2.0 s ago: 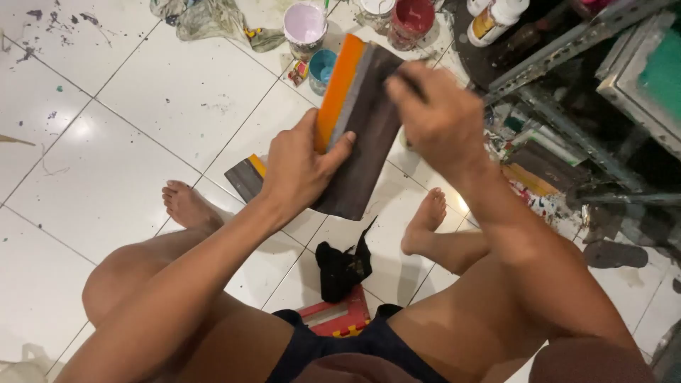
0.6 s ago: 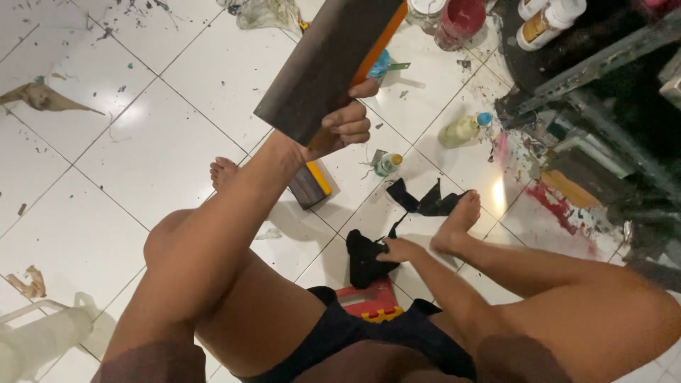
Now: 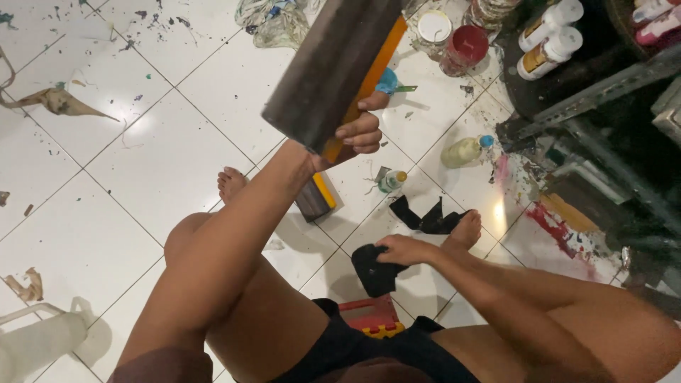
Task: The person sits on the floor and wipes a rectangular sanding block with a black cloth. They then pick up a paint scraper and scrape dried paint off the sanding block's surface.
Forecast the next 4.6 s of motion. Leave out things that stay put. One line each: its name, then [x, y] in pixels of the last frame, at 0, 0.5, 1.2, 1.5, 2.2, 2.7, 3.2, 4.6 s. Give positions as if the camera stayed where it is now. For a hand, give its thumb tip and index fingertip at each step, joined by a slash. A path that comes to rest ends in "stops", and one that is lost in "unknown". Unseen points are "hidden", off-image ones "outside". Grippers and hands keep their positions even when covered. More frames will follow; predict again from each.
large dark squeegee with orange blade: [338, 70] [416, 83] [414, 96] [433, 110] [411, 89] [414, 89] [422, 108] [392, 80]
large black cloth: [376, 269] [551, 105] [527, 79] [495, 105] [437, 116] [439, 126] [460, 104] [428, 102]
left hand: [352, 84]/[362, 105] [414, 80]/[406, 67] [412, 98]/[401, 88] [429, 102]/[422, 96] [402, 78]/[400, 67] [398, 79]/[401, 92] [408, 84]/[409, 106] [367, 52]/[389, 80]
right hand: [376, 261]/[378, 261] [599, 86]/[605, 65] [556, 50]/[568, 51] [499, 88]/[519, 68] [416, 168]/[394, 151] [408, 180]/[388, 158] [420, 182]/[402, 140] [417, 186]/[401, 148]

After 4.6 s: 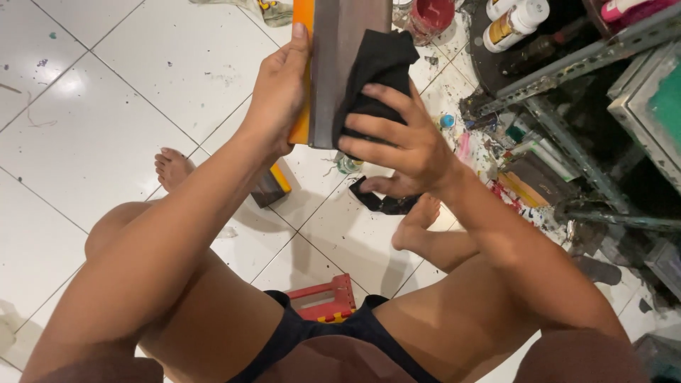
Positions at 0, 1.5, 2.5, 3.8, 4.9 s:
large dark squeegee with orange blade: [335, 59] [343, 114] [341, 105] [361, 137] [347, 117]
large black cloth: [381, 85] [431, 72] [364, 117] [435, 65] [373, 133]
left hand: [298, 22]/[333, 57] [360, 79]/[376, 123] [344, 61]/[372, 104] [352, 89]/[358, 86] [334, 87]/[325, 101]
right hand: [363, 192]/[346, 144] [392, 123]/[394, 83] [327, 244]/[304, 190] [424, 147]/[385, 110] [352, 207]/[332, 173]

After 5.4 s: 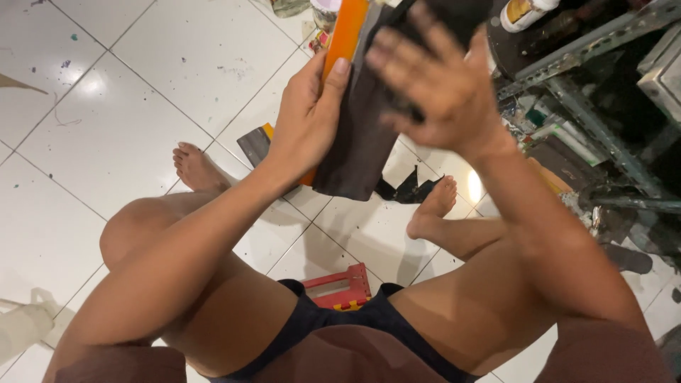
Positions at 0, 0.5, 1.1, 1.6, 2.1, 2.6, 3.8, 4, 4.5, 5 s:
large dark squeegee with orange blade: [362, 98] [337, 61] [340, 47] [378, 92] [378, 121] [364, 131] [370, 107] [370, 114] [385, 101] [399, 114]
large black cloth: [431, 37] [361, 105] [401, 75] [404, 118] [429, 83] [431, 128] [407, 111] [408, 112] [422, 77] [444, 85]
left hand: [343, 60]/[354, 77] [296, 29]/[312, 50] outside/[315, 9] [353, 39]/[369, 81] [391, 93]/[395, 126] [376, 67]/[393, 162] [354, 76]/[389, 85] [368, 75]/[401, 87] [381, 64]/[428, 102] [401, 140]/[401, 72]
right hand: [375, 118]/[369, 56] [341, 213]/[330, 181] [403, 177]/[378, 143] [388, 180]/[368, 155] [438, 87]/[428, 56] [465, 72]/[433, 62] [357, 149]/[359, 114] [380, 147]/[372, 109] [402, 126]/[402, 65] [426, 142]/[399, 109]

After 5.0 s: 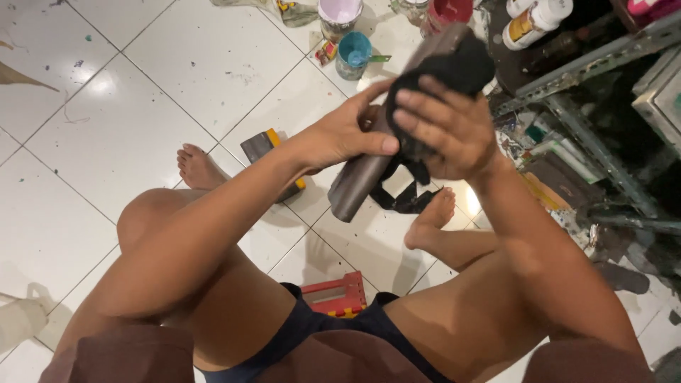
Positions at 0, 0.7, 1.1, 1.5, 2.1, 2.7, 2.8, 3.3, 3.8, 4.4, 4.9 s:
large dark squeegee with orange blade: [396, 122] [378, 89] [376, 91] [373, 90] [383, 109] [396, 123] [391, 125] [382, 136] [376, 133] [384, 129] [384, 143]
large black cloth: [438, 96] [426, 92] [437, 66] [448, 66] [441, 69] [477, 60] [453, 70] [427, 111] [419, 111] [457, 91] [431, 114]
left hand: [397, 147]/[399, 83] [380, 107]/[374, 67] [382, 111]/[373, 82] [378, 93]/[372, 80] [398, 121]/[391, 102] [406, 129]/[397, 117] [405, 132]/[395, 122] [394, 150]/[381, 140] [384, 146]/[387, 120] [402, 136]/[387, 126] [398, 153]/[389, 138]
right hand: [420, 150]/[395, 117] [408, 145]/[382, 115] [403, 109]/[394, 70] [455, 50]/[442, 19] [423, 91]/[396, 76] [516, 38]/[486, 30] [463, 64]/[441, 32] [423, 78]/[421, 92] [412, 95]/[409, 63] [481, 65]/[461, 84] [450, 50]/[446, 96]

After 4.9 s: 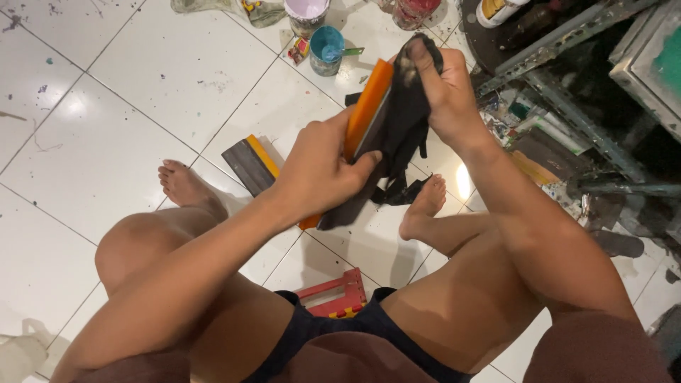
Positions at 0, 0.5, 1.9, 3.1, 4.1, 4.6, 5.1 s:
large dark squeegee with orange blade: [360, 147] [361, 150] [363, 137] [354, 140] [349, 121] [352, 103] [363, 114]
large black cloth: [404, 112] [401, 116] [411, 107] [404, 118] [446, 65] [367, 168] [422, 83]
left hand: [375, 156]/[365, 141] [367, 161]/[373, 129] [372, 146]/[355, 136] [371, 140]/[358, 135] [309, 56]/[309, 110] [359, 68]/[380, 109] [366, 90]/[347, 61]
right hand: [415, 44]/[418, 91] [391, 79]/[388, 89] [404, 86]/[389, 52] [394, 99]/[377, 58] [477, 13]/outside [355, 138]/[358, 124] [405, 84]/[411, 53]

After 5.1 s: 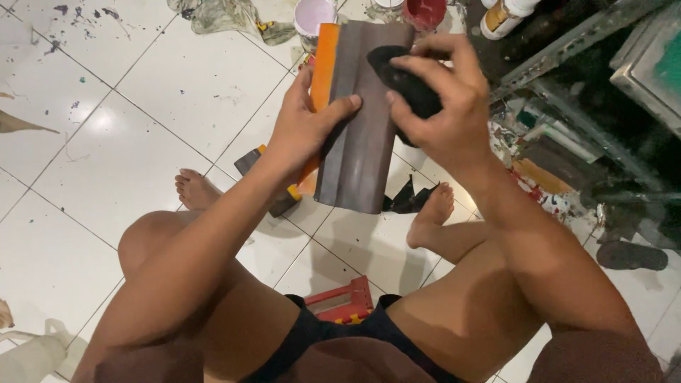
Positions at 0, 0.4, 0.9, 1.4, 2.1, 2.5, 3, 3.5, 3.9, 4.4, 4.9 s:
large dark squeegee with orange blade: [356, 117] [340, 105] [339, 103] [315, 107] [308, 168] [320, 165] [342, 166] [285, 154] [345, 163] [334, 181] [352, 176]
large black cloth: [410, 87] [390, 101] [383, 93] [390, 204] [360, 155] [328, 103] [300, 72] [264, 141] [322, 64] [332, 81] [349, 84]
left hand: [358, 95]/[342, 69] [336, 74]/[334, 64] [315, 56]/[336, 78] [300, 78]/[354, 91] [266, 134]/[353, 126] [298, 138]/[342, 137] [331, 134]/[365, 172] [311, 138]/[342, 127] [332, 167]/[343, 111] [348, 174]/[354, 140] [349, 153]/[351, 153]
right hand: [394, 88]/[397, 59] [389, 85]/[371, 75] [388, 72]/[370, 60] [395, 145]/[377, 131] [373, 175]/[383, 126] [358, 138]/[334, 81] [328, 119]/[330, 53] [286, 197]/[291, 119] [324, 130]/[357, 58] [337, 152]/[380, 28] [343, 127]/[365, 113]

